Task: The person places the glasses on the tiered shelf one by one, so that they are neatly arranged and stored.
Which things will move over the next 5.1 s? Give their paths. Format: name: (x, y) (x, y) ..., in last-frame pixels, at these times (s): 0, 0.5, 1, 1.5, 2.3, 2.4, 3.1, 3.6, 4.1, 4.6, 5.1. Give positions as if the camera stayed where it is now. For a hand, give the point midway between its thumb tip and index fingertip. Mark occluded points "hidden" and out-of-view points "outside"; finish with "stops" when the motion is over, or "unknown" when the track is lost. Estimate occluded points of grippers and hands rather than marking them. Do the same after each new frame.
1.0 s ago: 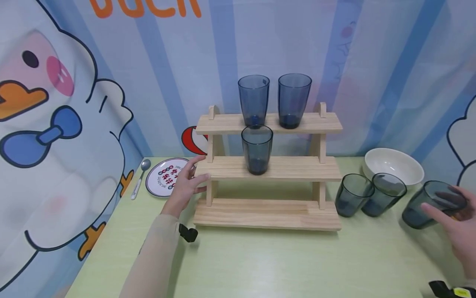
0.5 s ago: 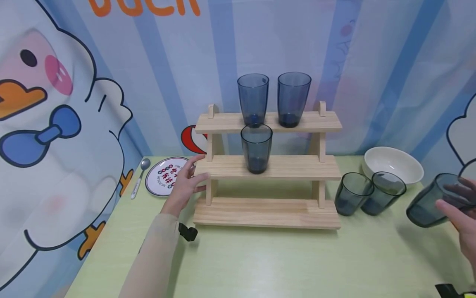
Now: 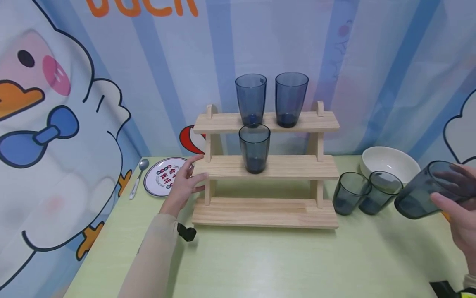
dark blue-gray translucent glass: (433, 190) (399, 176) (355, 164) (326, 159) (302, 150) (299, 149) (294, 149) stops
right hand: (422, 177) (390, 165) (349, 154) (319, 149) (296, 140) (294, 139) (289, 138) (288, 137) (288, 136) (289, 136) (304, 138)

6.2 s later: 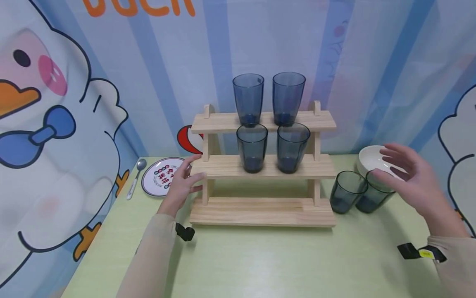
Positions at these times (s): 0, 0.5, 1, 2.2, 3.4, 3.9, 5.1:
dark green-gray translucent glass: (376, 191) (376, 191) (376, 191) (377, 192) (407, 199) (382, 197) (298, 190)
right hand: (366, 156) (379, 168) (371, 176) (367, 178) (398, 184) (373, 183) (291, 177)

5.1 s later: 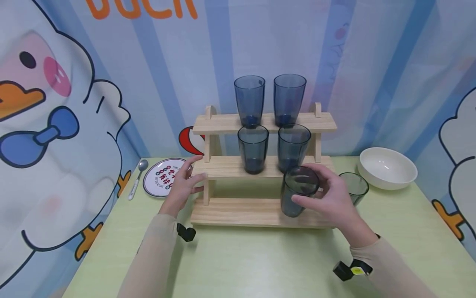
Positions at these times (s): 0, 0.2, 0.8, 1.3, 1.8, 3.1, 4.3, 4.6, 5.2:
dark green-gray translucent glass: (298, 191) (287, 192) (262, 196) (255, 197) stops
right hand: (292, 178) (282, 180) (257, 185) (251, 186) (250, 187) (288, 185) (340, 175) (339, 176) (337, 180)

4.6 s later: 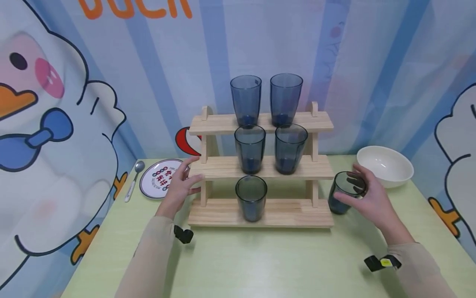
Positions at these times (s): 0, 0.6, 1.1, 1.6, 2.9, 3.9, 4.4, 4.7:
dark green-gray translucent glass: (346, 193) (346, 193) (348, 194) (355, 197) (336, 196) (300, 198) (295, 199) (293, 199)
right hand: (337, 175) (335, 179) (337, 179) (343, 182) (325, 182) (292, 186) (286, 187) (284, 186)

